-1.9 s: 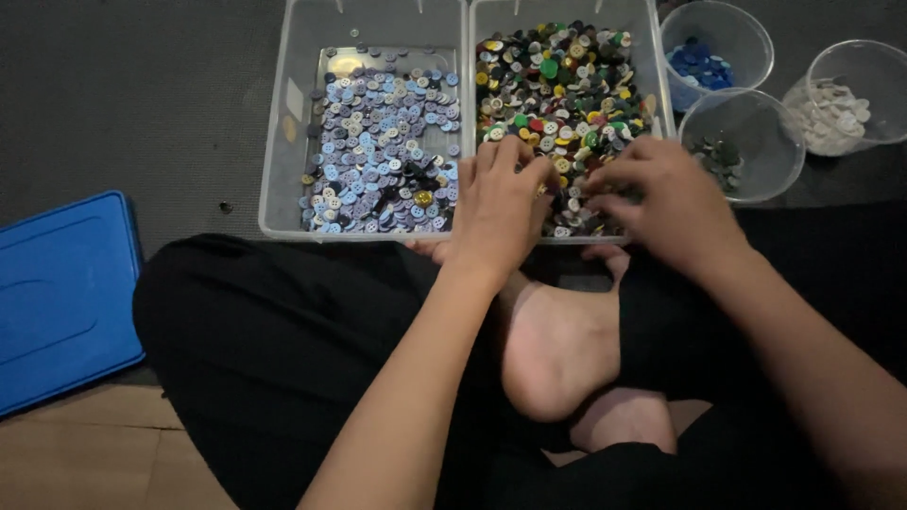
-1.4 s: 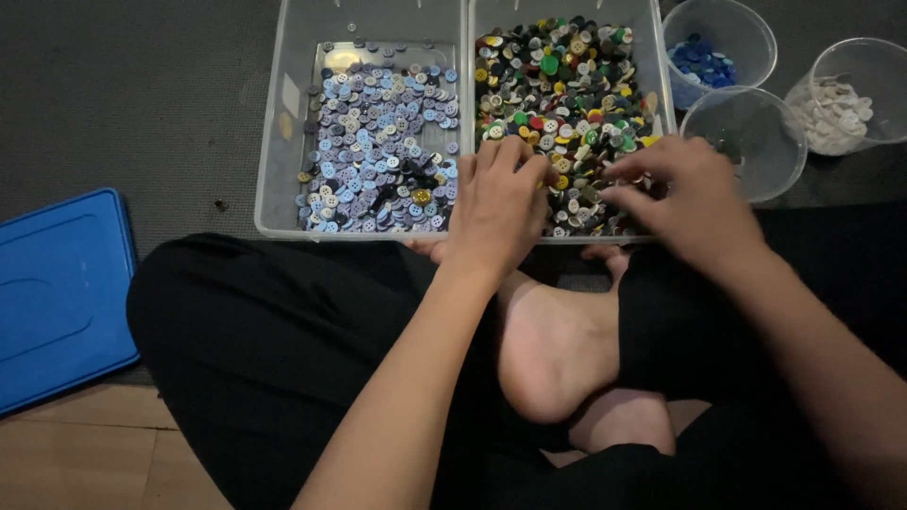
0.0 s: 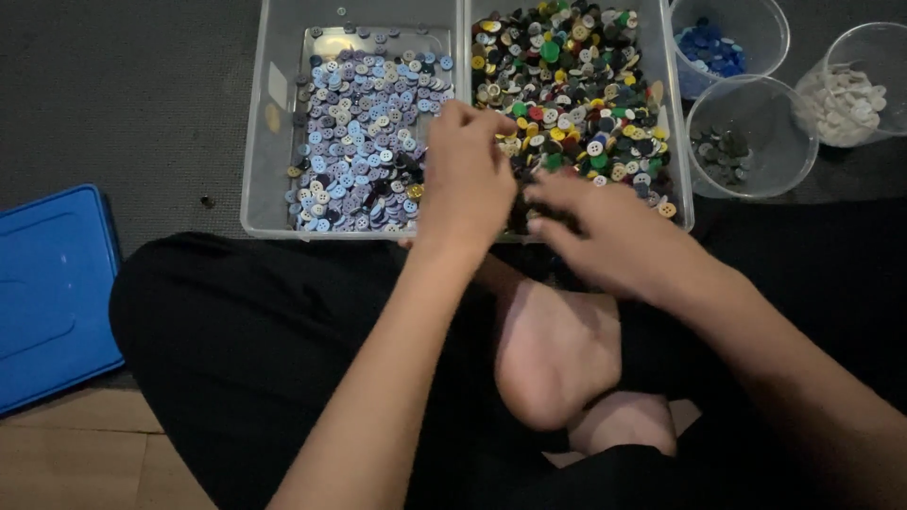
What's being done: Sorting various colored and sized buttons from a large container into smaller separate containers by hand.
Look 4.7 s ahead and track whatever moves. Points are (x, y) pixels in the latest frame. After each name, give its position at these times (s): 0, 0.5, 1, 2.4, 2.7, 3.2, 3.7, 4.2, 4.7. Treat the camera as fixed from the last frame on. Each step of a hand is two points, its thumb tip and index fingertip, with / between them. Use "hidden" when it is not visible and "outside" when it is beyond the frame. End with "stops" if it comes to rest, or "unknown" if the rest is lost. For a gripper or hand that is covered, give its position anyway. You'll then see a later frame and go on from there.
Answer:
left hand: (491, 157)/(511, 133) (511, 178)/(515, 116) (557, 162)/(556, 146) (548, 202)/(527, 167) (575, 184)/(556, 158) (522, 157)/(531, 122) (489, 173)/(509, 98) (482, 168)/(506, 118) (494, 155)/(517, 151)
right hand: (548, 231)/(528, 200) (601, 144)/(609, 119) (635, 124)/(610, 136) (617, 199)/(629, 174) (606, 153)/(611, 158) (649, 157)/(644, 124) (585, 185)/(576, 156) (550, 210)/(542, 192) (583, 151)/(586, 153)

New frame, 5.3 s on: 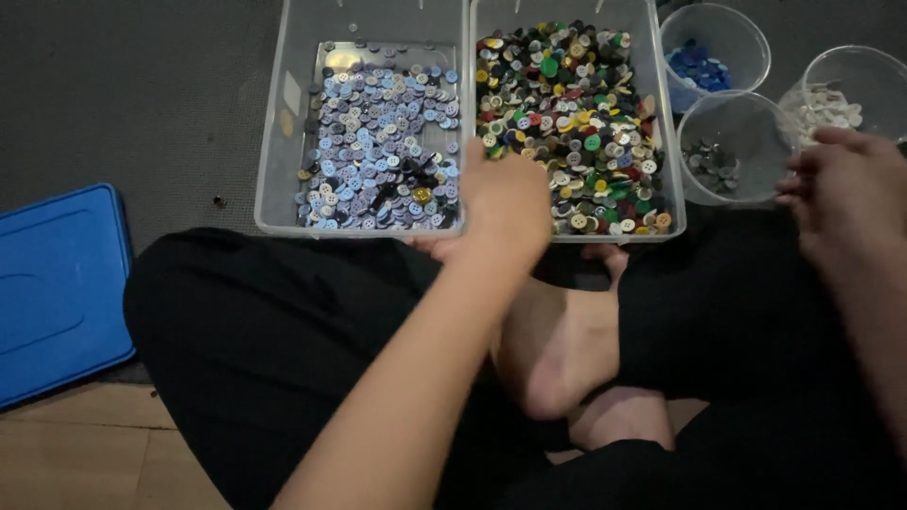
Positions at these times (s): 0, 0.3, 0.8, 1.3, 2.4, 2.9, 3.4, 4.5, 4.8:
left hand: (522, 188)/(515, 204) (545, 185)/(534, 189) (489, 171)/(507, 145) (483, 192)/(492, 171) (574, 175)/(578, 184) (565, 182)/(572, 185) (561, 176)/(566, 171) (564, 184)/(560, 173) (572, 178)/(579, 165)
right hand: (824, 156)/(834, 130) (726, 153)/(722, 127) (624, 200)/(612, 177) (606, 205)/(604, 197) (590, 183)/(587, 166) (588, 196)/(571, 197) (577, 194)/(568, 191) (579, 193)/(569, 192) (585, 183)/(577, 172)

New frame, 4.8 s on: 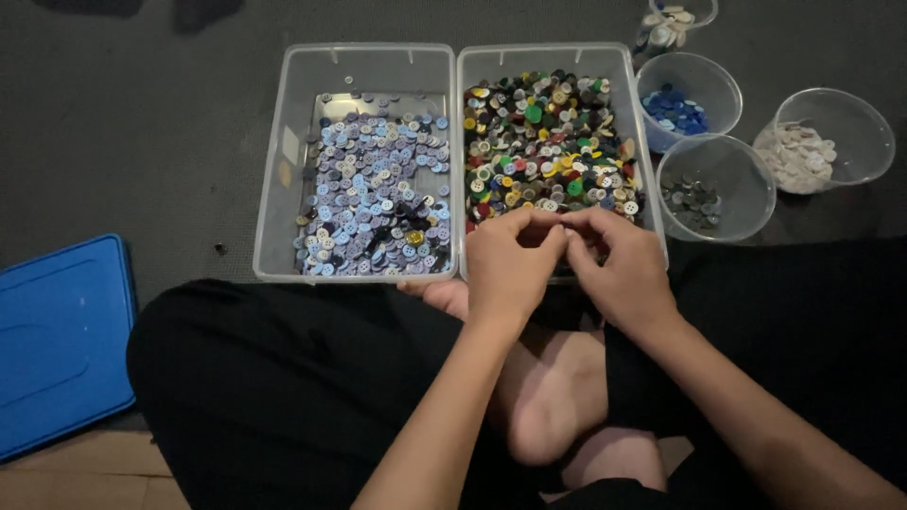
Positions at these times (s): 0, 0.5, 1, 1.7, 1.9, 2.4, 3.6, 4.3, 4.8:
gray button: hidden hidden hidden hidden (615, 64) (627, 119) hidden hidden hidden
left hand: (554, 233)/(560, 220) (654, 201)/(660, 163) (544, 120)/(548, 105) (531, 66)/(529, 75) (557, 71)/(552, 80) (604, 106)/(605, 120) (496, 206)/(484, 173) (498, 205)/(480, 169) (495, 198)/(482, 172)
right hand: (567, 236)/(559, 225) (715, 172)/(723, 166) (614, 105)/(624, 90) (610, 82)/(610, 86) (622, 64)/(629, 73) (632, 106)/(636, 114) (555, 148)/(560, 122) (531, 118)/(525, 98) (588, 149)/(593, 146)

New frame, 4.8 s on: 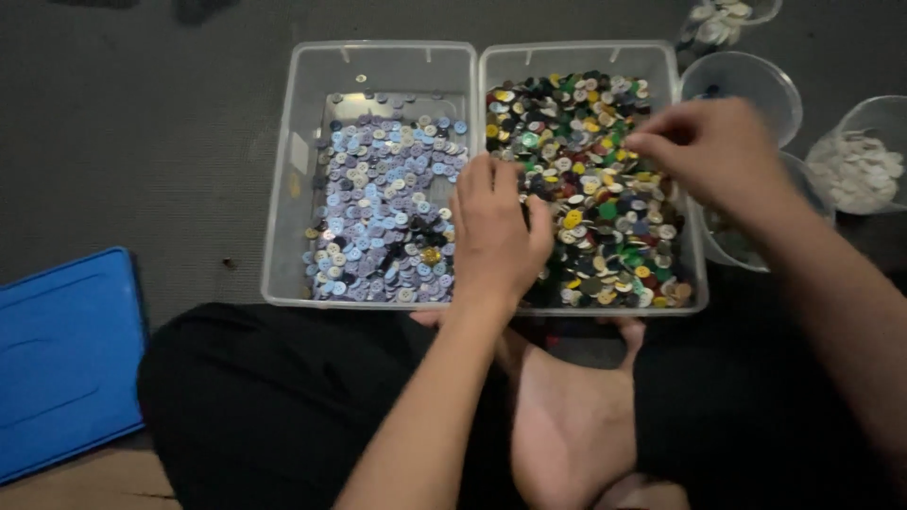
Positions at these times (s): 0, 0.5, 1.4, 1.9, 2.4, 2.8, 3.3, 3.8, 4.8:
left hand: (533, 202)/(520, 173) (489, 156)/(494, 148) (562, 149)/(597, 131) (529, 101)/(555, 77) (487, 116)/(500, 93) (537, 53)/(545, 21) (541, 226)/(548, 213) (570, 271)/(551, 230) (584, 289)/(585, 270)
right hand: (636, 147)/(640, 143) (799, 233)/(796, 224) (772, 191)/(788, 179) (663, 121)/(658, 90) (645, 124)/(645, 120) (670, 135)/(666, 127) (753, 193)/(745, 192) (626, 251)/(627, 221) (680, 220)/(687, 216)

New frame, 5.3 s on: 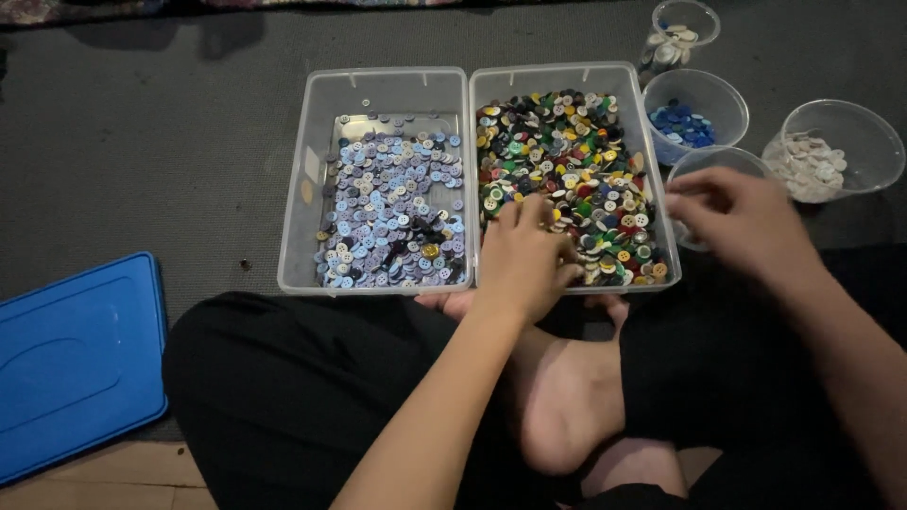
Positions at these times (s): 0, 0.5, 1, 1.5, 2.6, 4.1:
gray button: hidden (568, 223) (654, 190) hidden hidden hidden
left hand: (573, 269)/(568, 258) (567, 231)/(561, 248) (560, 234)/(561, 217) (553, 242)/(553, 202) (525, 234)/(542, 194) (543, 227)/(546, 218)
right hand: (674, 209)/(674, 194) (582, 234)/(578, 222) (665, 197)/(666, 194) (713, 202)/(711, 183) (610, 242)/(601, 216) (607, 227)/(611, 215)

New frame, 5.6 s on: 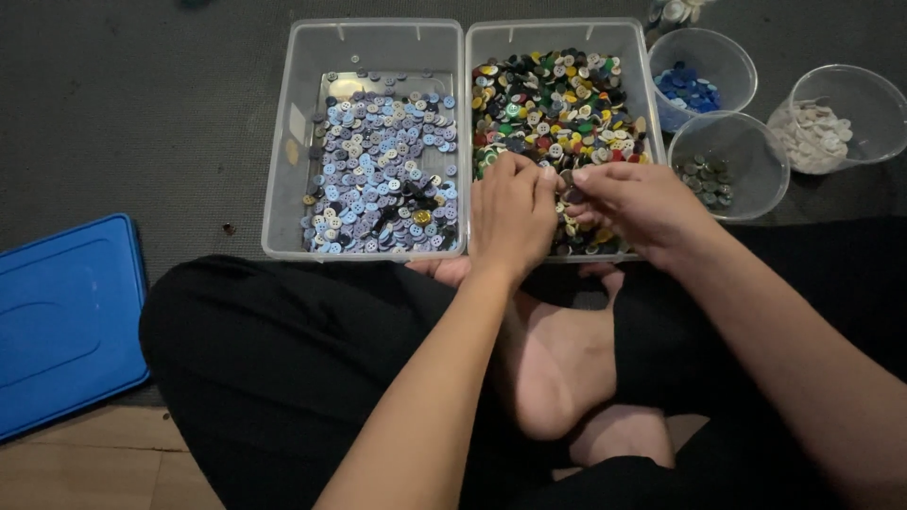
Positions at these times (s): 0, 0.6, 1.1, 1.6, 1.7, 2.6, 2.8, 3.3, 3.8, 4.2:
left hand: (550, 168)/(554, 199) (533, 203)/(540, 176) (538, 200)/(537, 154) (528, 209)/(523, 139) (527, 210)/(528, 146) (531, 210)/(547, 178) (556, 210)/(561, 183) (590, 230)/(585, 221) (562, 192)/(553, 197) (575, 199)/(567, 194)
right hand: (583, 173)/(576, 176) (732, 164)/(732, 154) (606, 186)/(627, 153) (567, 249)/(525, 231) (595, 234)/(551, 221) (627, 233)/(618, 207) (623, 232)/(615, 221) (669, 177)/(663, 170) (624, 214)/(619, 199) (601, 219)/(611, 216)

